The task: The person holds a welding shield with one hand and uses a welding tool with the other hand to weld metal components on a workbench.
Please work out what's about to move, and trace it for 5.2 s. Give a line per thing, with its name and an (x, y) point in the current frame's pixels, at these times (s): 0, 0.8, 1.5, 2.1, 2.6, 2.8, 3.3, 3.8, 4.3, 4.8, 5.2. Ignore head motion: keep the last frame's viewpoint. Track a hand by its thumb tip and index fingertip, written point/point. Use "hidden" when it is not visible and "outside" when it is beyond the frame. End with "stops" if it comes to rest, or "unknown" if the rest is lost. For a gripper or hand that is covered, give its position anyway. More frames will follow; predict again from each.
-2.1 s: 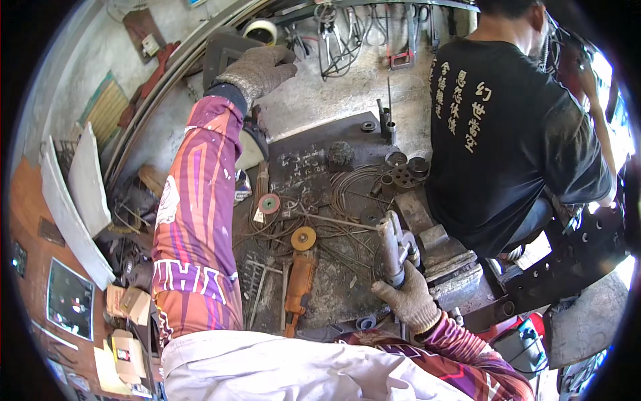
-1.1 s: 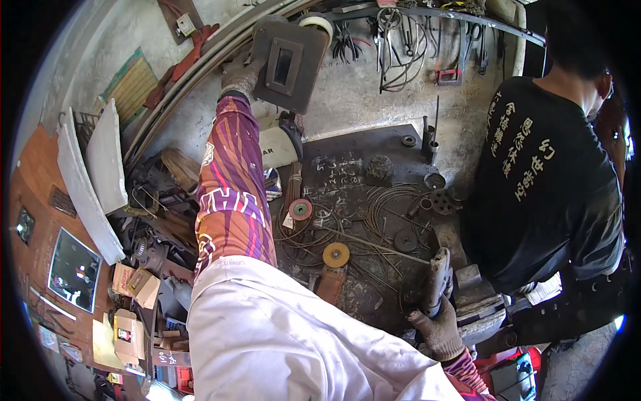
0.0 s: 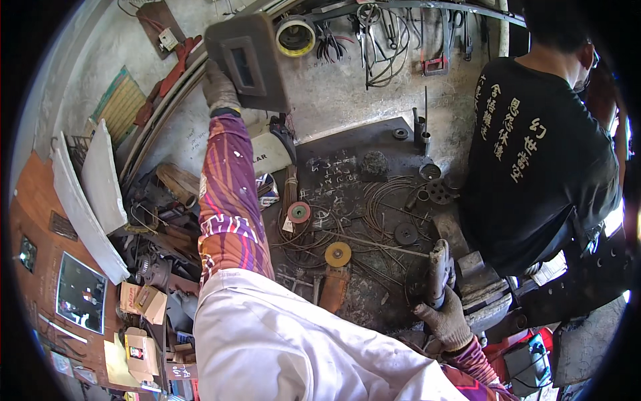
grey handheld welding shield: (246, 64) (291, 252) outside outside (269, 388) (229, 400) (223, 385) (221, 375) (232, 377) (211, 364) (223, 347)
welding electrode holder with rod: (439, 274) (447, 262) (424, 333) (405, 400) outside outside outside outside (344, 394) outside outside
left hand: (210, 59)/(218, 62) (234, 224)/(245, 214) (301, 381)/(292, 368) outside/(236, 391) outside outside outside/(204, 392) (200, 395)/(199, 381) (209, 396)/(210, 382) (189, 377)/(191, 370) (190, 360)/(196, 350)
right hand: (415, 310)/(422, 289) (426, 301)/(426, 278) (407, 358)/(414, 322) outside/(384, 379) outside/(382, 391) outside/(388, 397) outside outside/(316, 397) outside/(335, 391) outside outside

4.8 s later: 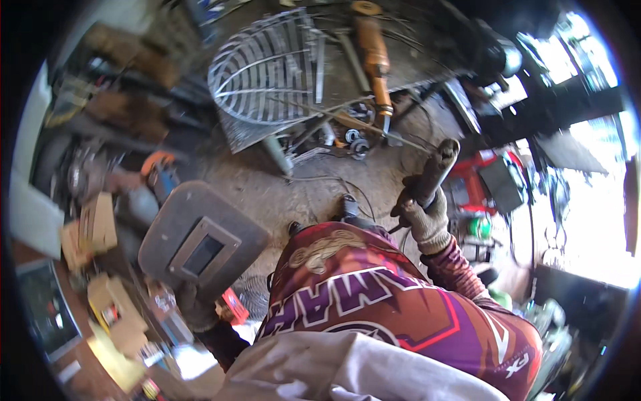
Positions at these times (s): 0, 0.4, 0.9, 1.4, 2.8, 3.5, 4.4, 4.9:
grey handheld welding shield: (202, 244) (216, 194) (360, 114) (378, 105) (180, 190) (204, 194) (234, 215) (244, 198)
welding electrode holder with rod: (433, 176) (499, 161) (491, 119) (500, 133) (444, 185) (449, 141) (442, 92) (458, 102)
left hand: (185, 281)/(183, 267) (178, 238)/(179, 217) (278, 173)/(261, 146) (285, 160)/(269, 123) (156, 263)/(146, 240) (185, 269)/(168, 241) (247, 287)/(221, 260) (252, 272)/(226, 245)
right hand: (405, 203)/(407, 182) (472, 168)/(476, 171) (466, 132)/(479, 137) (469, 143)/(481, 138) (421, 205)/(418, 188) (445, 167)/(429, 148) (445, 116)/(427, 107) (461, 124)/(440, 114)

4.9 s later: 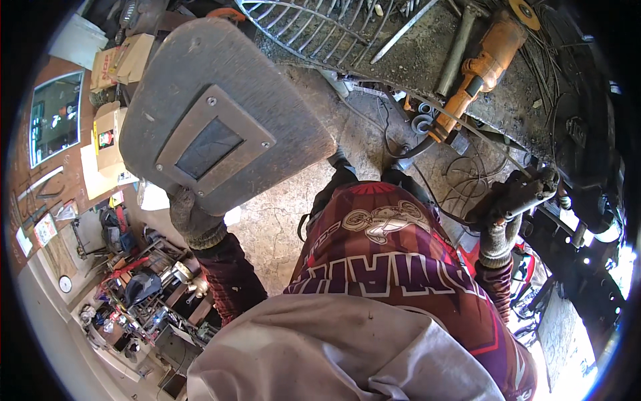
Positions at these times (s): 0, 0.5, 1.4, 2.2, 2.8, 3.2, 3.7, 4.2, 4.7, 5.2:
grey handheld welding shield: (218, 120) (237, 117) (173, 129) (237, 107) (318, 94) (197, 98) (254, 96) (305, 94) (299, 91) (193, 102)
welding electrode holder with rod: (523, 196) (523, 190) (522, 187) (520, 182) (520, 182) (524, 183) (521, 179) (526, 182) (530, 182) (534, 182)
left hand: (181, 197)/(179, 158) (196, 197)/(191, 158) (162, 200)/(149, 163) (194, 193)/(178, 161) (250, 175)/(222, 135) (151, 185)/(149, 155) (176, 188)/(171, 151) (244, 175)/(211, 135) (229, 173)/(207, 137) (148, 191)/(147, 157)
right hand: (498, 221)/(497, 182) (496, 217)/(496, 179) (493, 215)/(494, 174) (488, 212)/(491, 171) (488, 212)/(491, 174) (488, 212)/(493, 173) (488, 212)/(493, 171) (491, 212)/(502, 174) (495, 213)/(503, 173) (496, 215)/(504, 175)

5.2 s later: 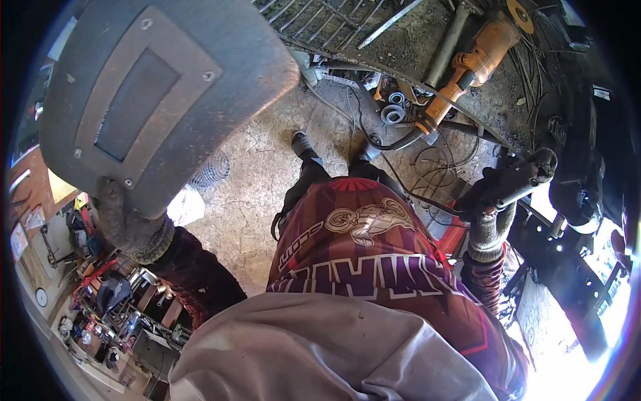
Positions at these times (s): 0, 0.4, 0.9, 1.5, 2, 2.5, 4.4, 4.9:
grey handheld welding shield: (158, 85) (259, 79) (289, 76) (204, 72) (216, 76) (295, 76) (133, 90) (204, 77)
left hand: (106, 193)/(105, 153) (174, 183)/(152, 140) (219, 165)/(181, 120) (127, 185)/(126, 152) (136, 178)/(129, 140) (216, 168)/(180, 124) (109, 186)/(90, 173) (133, 180)/(126, 140)

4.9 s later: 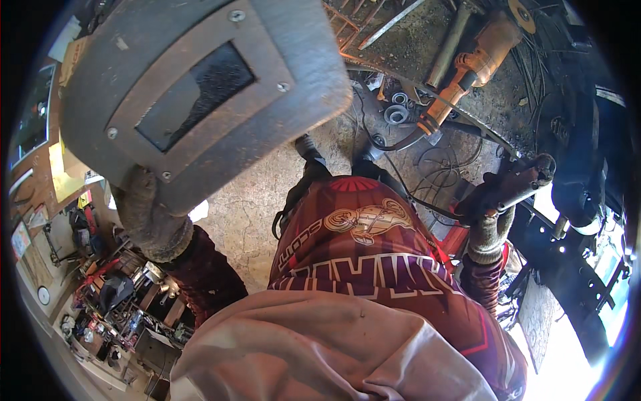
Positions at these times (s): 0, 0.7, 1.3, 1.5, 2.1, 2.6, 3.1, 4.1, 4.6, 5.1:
grey handheld welding shield: (203, 80) (152, 83) (300, 84) (304, 83) (301, 84) (292, 83) (122, 102) (170, 90) (310, 91) (315, 97)
left hand: (134, 183)/(127, 144) (101, 186)/(100, 151) (210, 169)/(187, 128) (208, 161)/(181, 128) (194, 172)/(180, 130) (165, 176)/(162, 144) (95, 203)/(80, 187) (111, 217)/(104, 168) (190, 205)/(171, 158) (174, 208)/(178, 150)

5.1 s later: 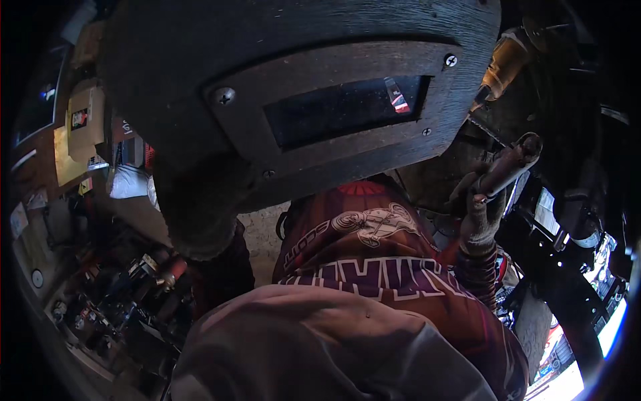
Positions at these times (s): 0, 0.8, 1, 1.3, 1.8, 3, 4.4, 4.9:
grey handheld welding shield: (316, 82) (314, 84) (313, 85) (250, 66) (147, 73) (166, 55) (298, 68) (295, 72)
welding electrode holder with rod: (508, 166) (506, 163) (505, 163) (519, 179) (516, 175) (500, 173) (490, 165) (490, 164)
left hand: (181, 166)/(191, 120) (215, 175)/(177, 127) (202, 184)/(169, 122) (150, 177)/(140, 135) (102, 173)/(95, 147) (103, 155)/(101, 116) (191, 146)/(189, 107) (204, 148)/(190, 105)
right hand: (480, 198)/(478, 161) (478, 195)/(476, 159) (479, 196)/(474, 161) (489, 191)/(489, 168) (481, 202)/(481, 166) (471, 200)/(468, 167) (460, 196)/(462, 162) (460, 196)/(461, 161)

